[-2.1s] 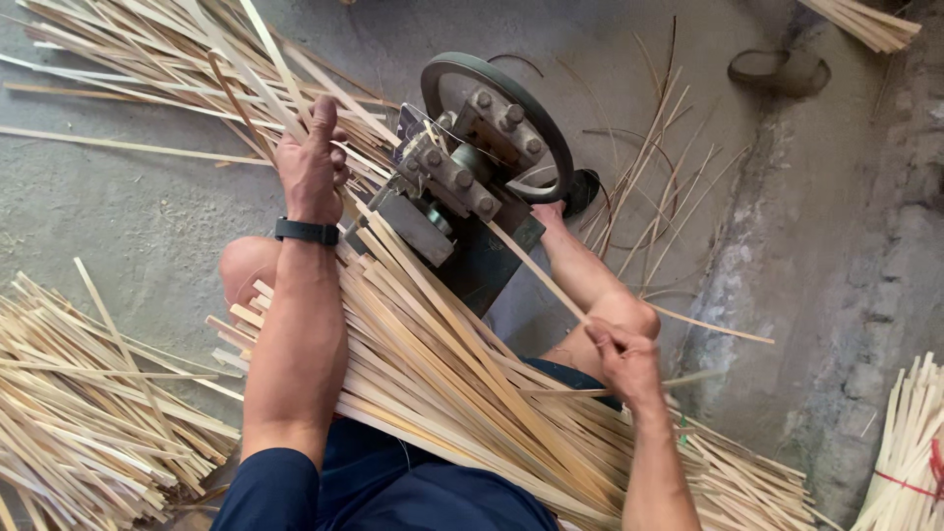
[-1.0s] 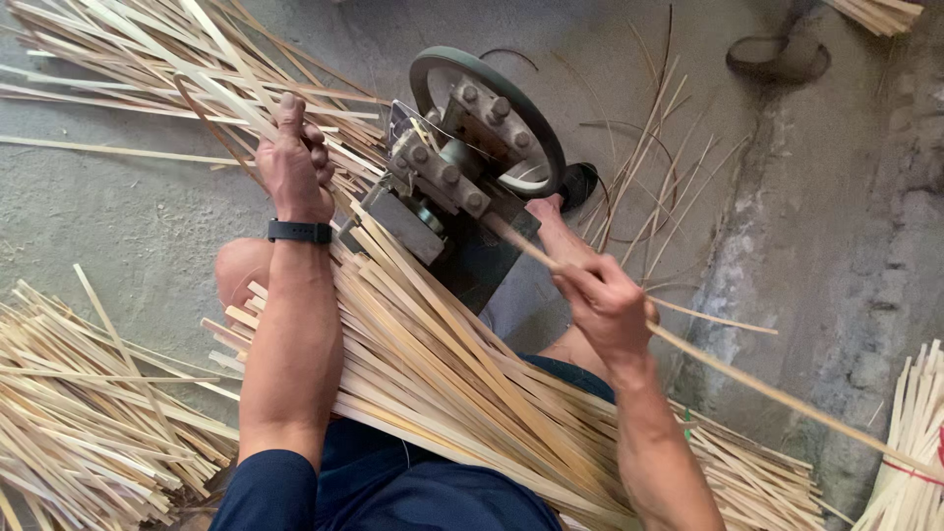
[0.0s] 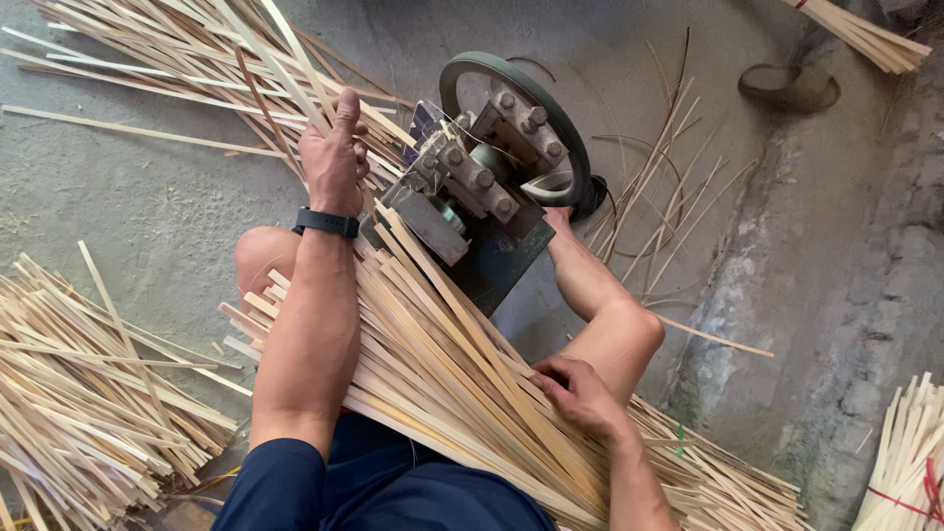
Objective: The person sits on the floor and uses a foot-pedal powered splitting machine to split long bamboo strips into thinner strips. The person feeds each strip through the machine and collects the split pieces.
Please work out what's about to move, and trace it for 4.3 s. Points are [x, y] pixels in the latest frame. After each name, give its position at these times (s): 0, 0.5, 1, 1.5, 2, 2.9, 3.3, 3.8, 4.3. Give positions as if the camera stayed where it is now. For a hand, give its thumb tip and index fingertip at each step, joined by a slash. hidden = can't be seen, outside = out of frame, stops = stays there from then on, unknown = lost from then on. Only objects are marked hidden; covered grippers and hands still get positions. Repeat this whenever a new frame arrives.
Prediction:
handful of thin split bamboo strips: [292, 81] [291, 72] [263, 50] outside [181, 68] [267, 34] [164, 84] [279, 93] [93, 31]
long bamboo strip: hidden hidden hidden [639, 278] [560, 285] hidden hidden hidden hidden
long bamboo strip: hidden hidden hidden hidden hidden [582, 383] [659, 360] [576, 311] [495, 236]
left hand: [347, 95]/[351, 103] [359, 106]/[356, 106] [357, 122]/[381, 121] [145, 20]/[209, 41] [239, 61]/[269, 65] [326, 57]/[340, 62] [258, 78]/[263, 100] [343, 145]/[338, 153] [169, 56]/[143, 68]
right hand: [531, 379]/[529, 374] [536, 379]/[533, 370] [594, 289]/[624, 237] [642, 281]/[641, 262] [558, 291]/[562, 279] [572, 382]/[571, 371] [668, 368]/[668, 365] [589, 324]/[589, 316] [572, 340]/[571, 334]

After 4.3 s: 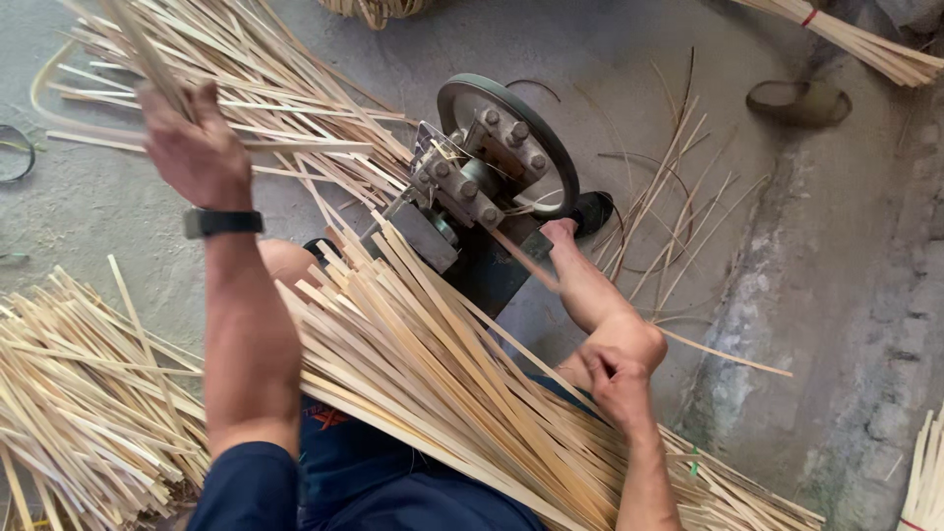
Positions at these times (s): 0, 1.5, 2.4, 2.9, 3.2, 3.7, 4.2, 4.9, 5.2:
handful of thin split bamboo strips: [150, 66] [38, 123] outside [118, 286] [83, 253] outside outside [819, 218] [745, 160]
long bamboo strip: hidden [697, 352] [507, 249] hidden hidden hidden hidden hidden hidden
long pale bamboo strip: hidden [166, 72] [214, 136] [476, 274] [442, 254] [376, 228] [390, 69] hidden hidden
left hand: [213, 86]/[191, 96] [62, 110]/[94, 119] outside/[31, 187] [105, 233]/[141, 262] [48, 244]/[61, 267] outside outside [553, 416]/[568, 328] [451, 461]/[438, 402]
right hand: [584, 352]/[584, 347] [712, 367]/[707, 365] [573, 328]/[581, 322] [506, 272]/[524, 236] [724, 259]/[728, 268] [701, 323]/[695, 315] [537, 163]/[559, 108] [779, 236]/[755, 243] [663, 302]/[673, 280]

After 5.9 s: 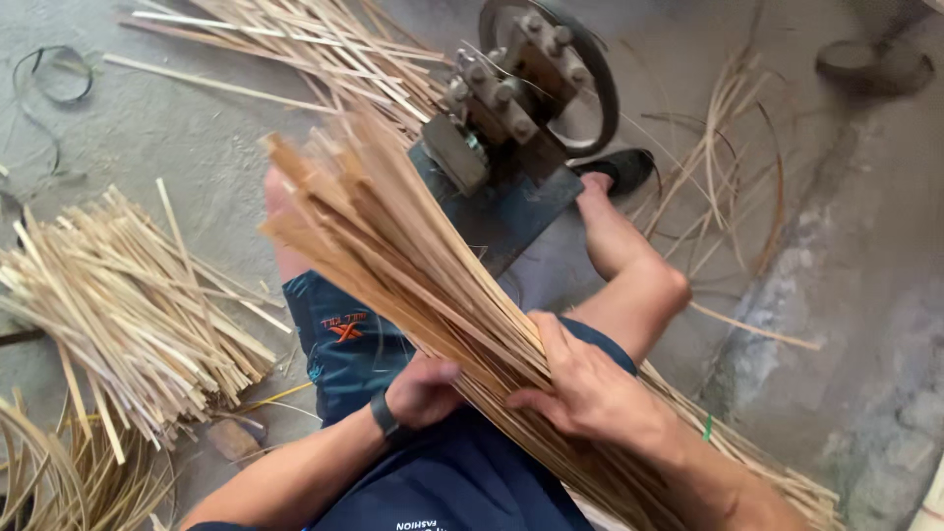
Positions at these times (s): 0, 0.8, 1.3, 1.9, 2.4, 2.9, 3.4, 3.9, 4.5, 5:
large bundle of bamboo strips: [494, 354] [530, 311] [556, 269] stops
small bunch of pale split bamboo strips: hidden hidden hidden [386, 12] [376, 15] [344, 4] [339, 22] [375, 30] stops
long bamboo strip: hidden hidden [661, 319] [534, 222] hidden hidden hidden hidden hidden hidden
long bamboo strip: hidden hidden hidden hidden hidden [568, 266] [703, 346] [559, 244] hidden hidden
long bamboo strip: hidden hidden hidden hidden hidden hidden hidden hidden [596, 308] [688, 335]
left hand: [454, 364]/[479, 327] [431, 299]/[431, 319] [371, 149]/[371, 155] [429, 66]/[425, 62] [416, 38]/[426, 47] [351, 9]/[367, 5] [355, 37]/[376, 52] [420, 65]/[416, 67] [410, 58]/[412, 67] [413, 59]/[414, 69]
right hand: [511, 399]/[527, 316] [548, 299]/[560, 294] [653, 319]/[655, 308] [574, 266]/[575, 258] [548, 293]/[552, 286] [603, 297]/[604, 280] [661, 312]/[669, 302] [594, 286]/[598, 271] [566, 310]/[570, 298] [578, 246]/[582, 239]

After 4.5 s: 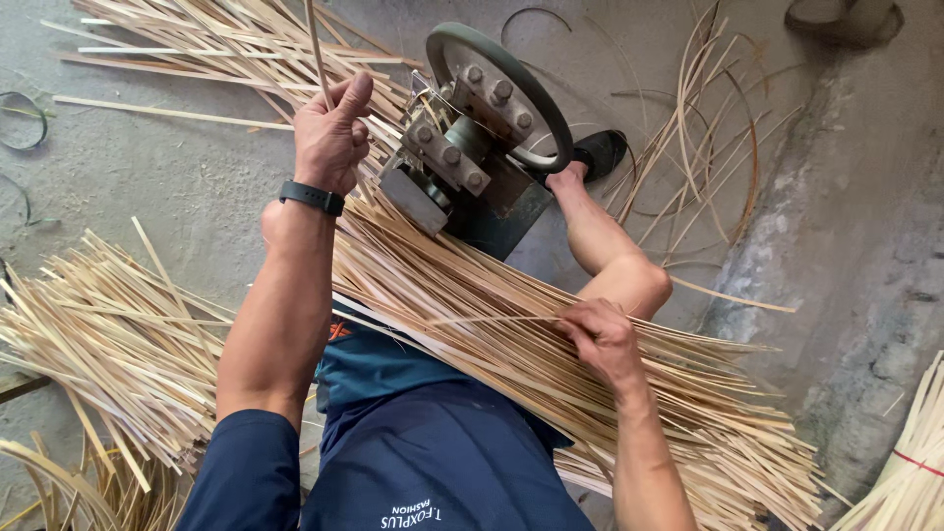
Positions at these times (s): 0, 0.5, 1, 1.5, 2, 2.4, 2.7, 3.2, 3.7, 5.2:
small bunch of pale split bamboo strips: [319, 62] [320, 55] [318, 62] [317, 60] [320, 63] [320, 64] [331, 60] [288, 38] [279, 41] [303, 63]
long bamboo strip: [590, 322] [687, 346] [526, 222] hidden hidden hidden hidden hidden hidden hidden
long bamboo strip: hidden hidden hidden hidden [610, 296] [537, 243] [524, 233] hidden hidden hidden
long bamboo strip: hidden hidden hidden hidden hidden hidden hidden [661, 317] [684, 347] hidden
left hand: [360, 79]/[365, 84] [363, 81]/[368, 86] [360, 84]/[366, 89] [360, 81]/[367, 86] [362, 86]/[368, 91] [367, 90]/[367, 90] [375, 85]/[377, 90] [305, 38]/[330, 52] [291, 60]/[323, 78] [326, 78]/[335, 86]
right hand: [560, 326]/[563, 313] [567, 258]/[571, 249] [552, 254]/[561, 241] [541, 306]/[542, 302] [606, 296]/[611, 286] [553, 268]/[556, 252] [567, 286]/[573, 286] [643, 311]/[645, 305] [605, 286]/[611, 287] [569, 307]/[571, 301]

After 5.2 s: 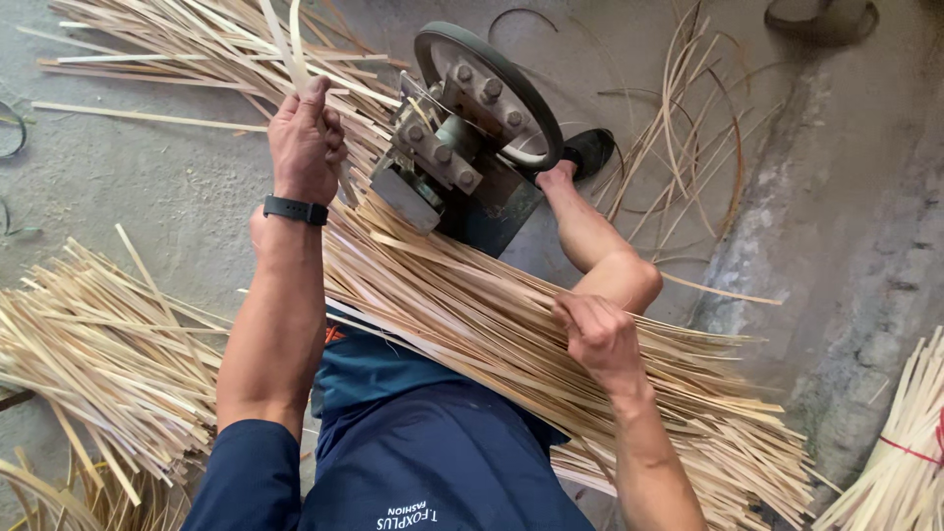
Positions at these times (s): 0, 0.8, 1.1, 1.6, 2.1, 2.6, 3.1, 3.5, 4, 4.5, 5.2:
long bamboo strip: hidden [667, 329] [658, 343] [596, 293] [511, 233] hidden hidden hidden hidden hidden hidden
long bamboo strip: hidden hidden hidden hidden hidden [606, 321] [619, 302] [517, 237] hidden hidden hidden
long bamboo strip: hidden hidden hidden hidden hidden hidden hidden hidden [583, 323] [687, 312] [620, 301]
left hand: [319, 81]/[328, 89] [312, 92]/[323, 97] [318, 92]/[327, 97] [322, 98]/[339, 100] [334, 95]/[341, 111] [337, 91]/[344, 106] [342, 96]/[349, 103] stops
right hand: [564, 308]/[566, 301] [674, 316]/[686, 331] [617, 327]/[624, 335] [585, 287]/[587, 288] [557, 276]/[552, 273] [562, 320]/[565, 316] [606, 292]/[608, 286] [554, 273]/[554, 262] [548, 317]/[553, 309] [699, 315]/[705, 314] [608, 281]/[612, 274]

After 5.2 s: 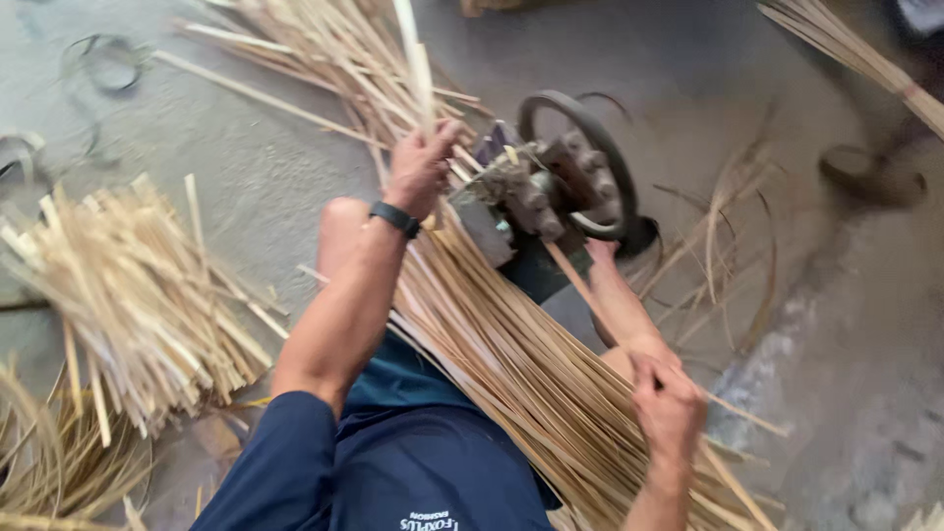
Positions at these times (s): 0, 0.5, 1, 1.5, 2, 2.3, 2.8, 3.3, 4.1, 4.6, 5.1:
small bunch of pale split bamboo strips: [423, 91] [424, 100] [417, 91] [408, 83] [419, 94] [418, 99] [416, 99] [437, 95] [352, 64] [391, 81] [378, 56]
long bamboo strip: [649, 376] [568, 247] hidden hidden hidden hidden hidden hidden hidden hidden hidden
long bamboo strip: hidden hidden hidden [685, 390] [613, 346] [572, 292] hidden hidden hidden hidden hidden
long bamboo strip: hidden hidden hidden hidden hidden hidden hidden [650, 403] [700, 441] [703, 441] [677, 418]
left hand: [452, 127]/[455, 130] [457, 127]/[462, 128] [442, 117]/[455, 126] [427, 115]/[442, 114] [437, 116]/[449, 121] [438, 122]/[448, 126] [439, 122]/[443, 132] [472, 124]/[470, 133] [379, 78]/[384, 91] [428, 104]/[427, 114] [401, 67]/[430, 76]
right hand: [643, 354]/[646, 349] [639, 341]/[644, 341] [583, 370]/[589, 358] [685, 401]/[690, 392] [616, 354]/[624, 343] [598, 336]/[604, 331] [579, 357]/[582, 351] [612, 379]/[614, 371] [679, 429]/[685, 418] [679, 415]/[692, 404] [659, 404]/[669, 393]

